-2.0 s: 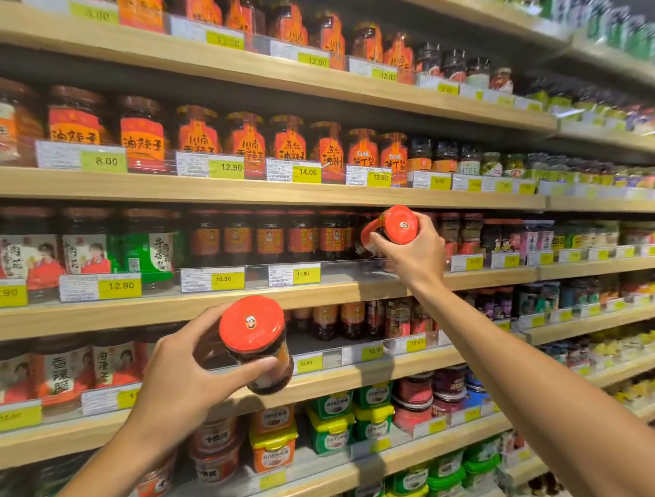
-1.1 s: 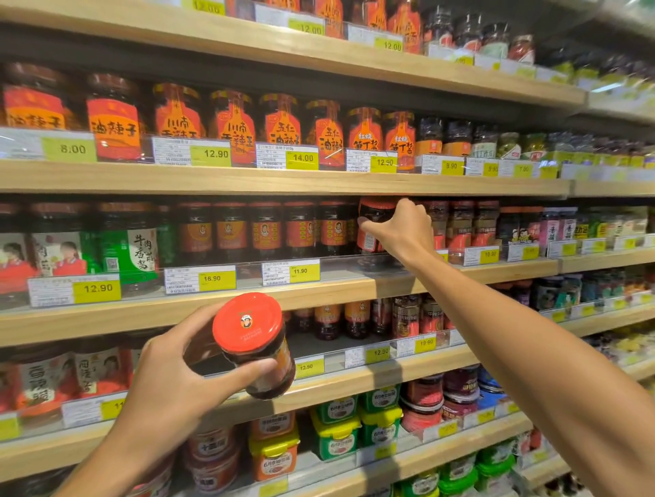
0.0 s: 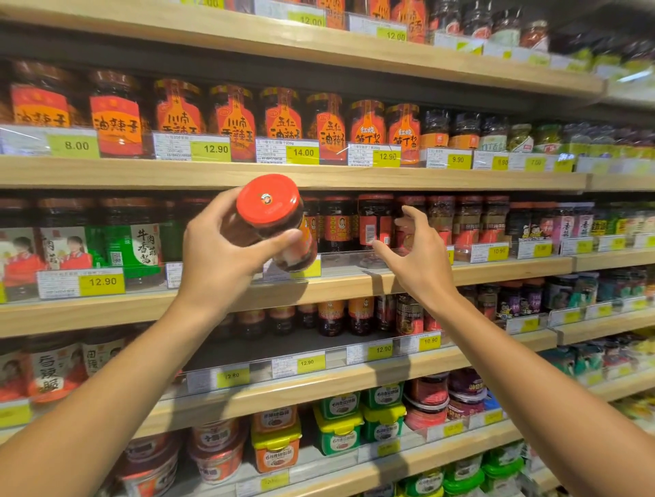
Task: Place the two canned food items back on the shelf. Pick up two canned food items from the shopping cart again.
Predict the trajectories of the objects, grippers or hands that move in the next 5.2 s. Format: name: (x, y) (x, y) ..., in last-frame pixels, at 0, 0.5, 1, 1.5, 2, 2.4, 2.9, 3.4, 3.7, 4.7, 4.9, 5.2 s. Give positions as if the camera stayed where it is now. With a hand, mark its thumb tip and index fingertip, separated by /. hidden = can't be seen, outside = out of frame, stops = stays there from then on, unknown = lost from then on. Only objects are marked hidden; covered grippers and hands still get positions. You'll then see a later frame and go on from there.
red-lidded sauce jar: (278, 220) (313, 214) (324, 222) stops
left hand: (299, 234)/(268, 188) (331, 241)/(304, 197) (341, 229)/(304, 229) (347, 210)/(312, 220) (325, 242)/(304, 216) (335, 322)/(343, 296) (445, 494)/(446, 441) outside outside outside outside outside
right hand: (375, 240)/(406, 206) (400, 246)/(421, 213) (408, 249)/(418, 224) (413, 257)/(416, 234) (411, 267)/(413, 243) (409, 305)/(413, 271) outside/(535, 439) outside outside outside outside outside

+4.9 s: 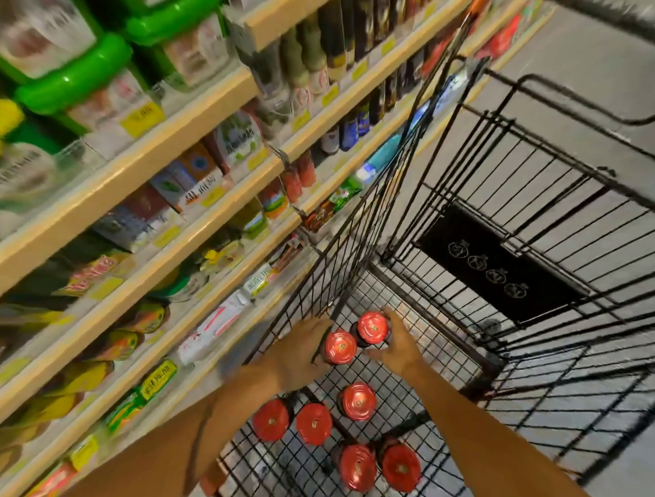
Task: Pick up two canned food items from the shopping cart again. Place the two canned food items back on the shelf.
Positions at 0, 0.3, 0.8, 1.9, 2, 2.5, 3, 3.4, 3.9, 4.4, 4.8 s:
red-lidded sauce jar: (370, 329) (371, 330) (409, 346) (364, 290) hidden hidden hidden hidden hidden hidden hidden
red-lidded sauce jar: (339, 348) (339, 348) (343, 347) outside hidden hidden hidden hidden hidden hidden hidden
left hand: (331, 361)/(333, 314) (329, 364)/(327, 313) (337, 368)/(349, 320) outside unknown
right hand: (363, 361)/(382, 313) (359, 352)/(371, 320) (393, 368)/(413, 333) (266, 406)/(400, 214) unknown

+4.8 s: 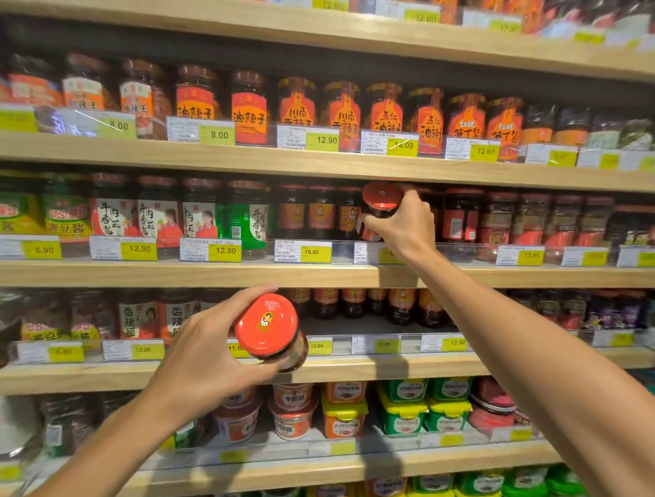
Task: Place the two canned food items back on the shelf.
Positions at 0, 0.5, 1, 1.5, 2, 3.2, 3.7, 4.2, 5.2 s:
red-lidded sauce jar: (272, 332) (277, 310) (277, 257) (289, 203) (318, 205) (336, 211) stops
left hand: (290, 373)/(280, 288) (302, 345)/(273, 271) (303, 280)/(272, 215) (319, 220)/(281, 163) (350, 225)/(318, 175) (358, 210)/(336, 219) (363, 284)/(366, 255) (432, 420)/(432, 382) outside
right hand: (362, 214)/(394, 207) (360, 208)/(394, 221) (360, 205)/(384, 217) (373, 215)/(393, 215) (397, 222)/(409, 197) (416, 231)/(425, 202) (438, 260)/(445, 228) (487, 396)/(493, 356) outside

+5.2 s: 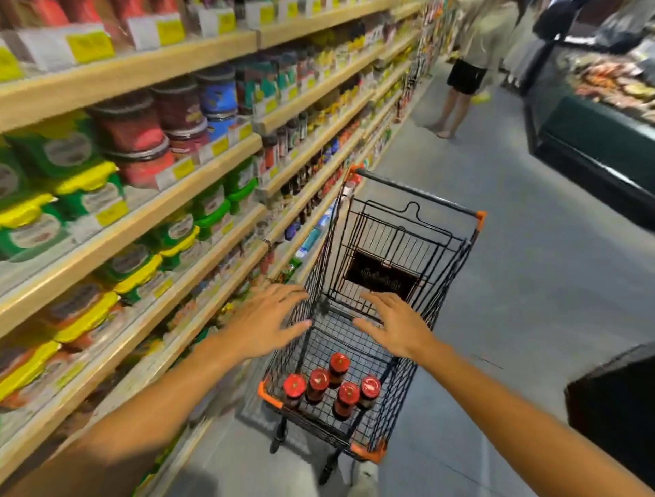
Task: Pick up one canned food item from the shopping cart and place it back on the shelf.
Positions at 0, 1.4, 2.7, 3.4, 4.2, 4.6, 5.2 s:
red-lidded sauce jar: (368, 391) (368, 353) outside hidden hidden hidden hidden
left hand: (312, 319)/(309, 291) (338, 346)/(337, 322) outside unknown
right hand: (357, 319)/(364, 291) (372, 366)/(371, 344) outside unknown

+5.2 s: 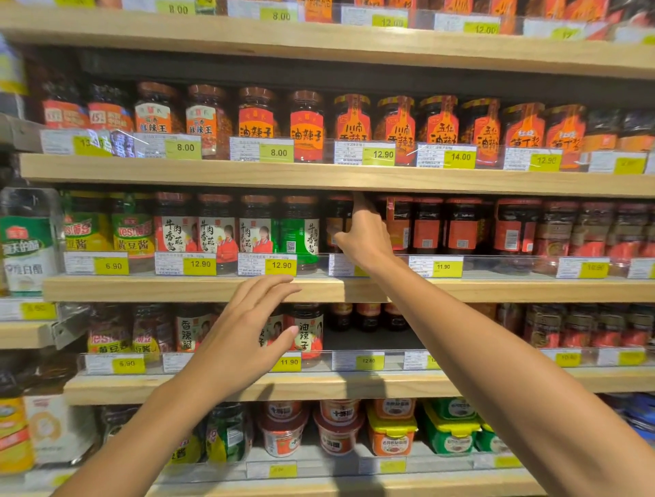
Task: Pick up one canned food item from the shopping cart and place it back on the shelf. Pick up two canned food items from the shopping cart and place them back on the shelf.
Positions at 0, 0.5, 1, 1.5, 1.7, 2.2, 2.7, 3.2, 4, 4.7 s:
left hand: (296, 327)/(304, 286) (289, 336)/(293, 297) (408, 418)/(410, 383) outside outside outside outside outside outside outside
right hand: (340, 236)/(351, 242) (411, 324)/(416, 283) outside outside outside outside outside outside outside outside

